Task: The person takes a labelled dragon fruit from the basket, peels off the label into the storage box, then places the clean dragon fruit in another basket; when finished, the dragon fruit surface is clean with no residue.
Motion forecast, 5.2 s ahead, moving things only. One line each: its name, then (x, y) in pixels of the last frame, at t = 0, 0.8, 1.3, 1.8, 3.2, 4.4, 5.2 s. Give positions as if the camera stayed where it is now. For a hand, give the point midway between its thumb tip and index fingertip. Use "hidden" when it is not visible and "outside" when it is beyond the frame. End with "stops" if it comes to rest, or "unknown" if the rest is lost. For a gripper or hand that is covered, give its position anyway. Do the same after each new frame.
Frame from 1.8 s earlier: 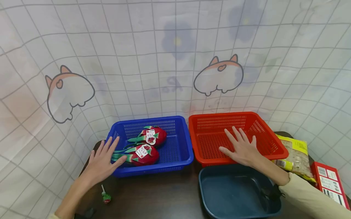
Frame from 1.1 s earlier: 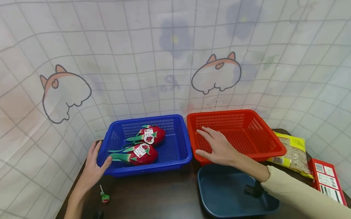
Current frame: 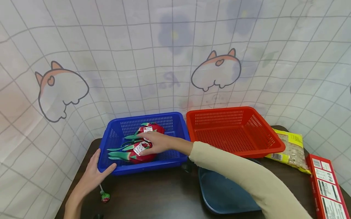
right hand: (140, 143) (134, 147) (133, 146) (137, 145) (136, 146) (133, 148) (132, 147)

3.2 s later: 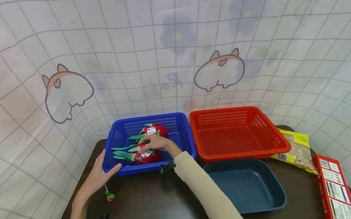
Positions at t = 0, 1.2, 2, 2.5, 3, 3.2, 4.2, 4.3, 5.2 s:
red dragon fruit: (145, 156) (144, 157) (145, 156) (145, 155) (143, 147) (143, 144) (156, 194) (159, 202) (172, 210)
white and red sticker label: (146, 153) (145, 155) (145, 154) (145, 151) (144, 141) (145, 138) (163, 186) (166, 197) (176, 209)
right hand: (140, 147) (137, 149) (136, 147) (136, 145) (135, 135) (137, 130) (150, 173) (153, 182) (163, 197)

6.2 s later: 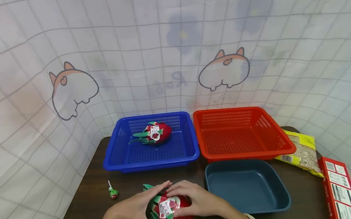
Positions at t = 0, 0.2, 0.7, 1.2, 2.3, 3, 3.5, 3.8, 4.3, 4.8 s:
white and red sticker label: (169, 206) (169, 204) (171, 201) (170, 202) (174, 199) (210, 169) (220, 173) (219, 175) (217, 179) (215, 181)
left hand: (165, 195) (169, 199) (172, 196) (172, 196) (173, 199) stops
right hand: (170, 201) (174, 194) (175, 193) (175, 190) (179, 186) (214, 161) (221, 166) (218, 168) (217, 173) (217, 178)

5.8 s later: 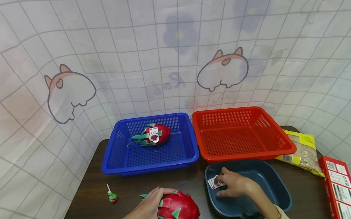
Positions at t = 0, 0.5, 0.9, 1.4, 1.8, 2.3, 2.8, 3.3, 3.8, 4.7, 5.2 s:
red dragon fruit: (177, 206) (177, 206) (177, 206) (177, 206) (178, 206) (178, 205) (178, 205) (178, 205) (179, 206) (173, 197) (181, 191)
left hand: (174, 201) (174, 201) (174, 201) (173, 202) (175, 201) (174, 200) (176, 200) (177, 200) (179, 202) (172, 190) (181, 185)
right hand: (214, 188) (214, 188) (216, 184) (235, 165) (259, 141) (280, 136) (277, 139) stops

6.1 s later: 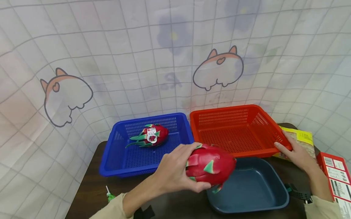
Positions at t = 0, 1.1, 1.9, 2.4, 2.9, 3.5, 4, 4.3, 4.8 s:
red dragon fruit: (209, 165) (245, 116) (232, 124) (231, 128) stops
left hand: (205, 161) (243, 114) (232, 123) (228, 123) (240, 133) unknown
right hand: (274, 136) (274, 136) (275, 135) (275, 136) (275, 136) (276, 135) (270, 128) (250, 130) (224, 139)

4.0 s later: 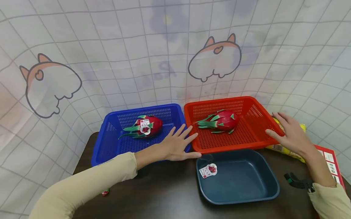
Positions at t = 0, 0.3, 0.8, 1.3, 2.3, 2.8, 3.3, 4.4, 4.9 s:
right hand: (265, 122) (246, 124) (219, 132) (199, 135) (152, 122) (145, 120) (145, 120) stops

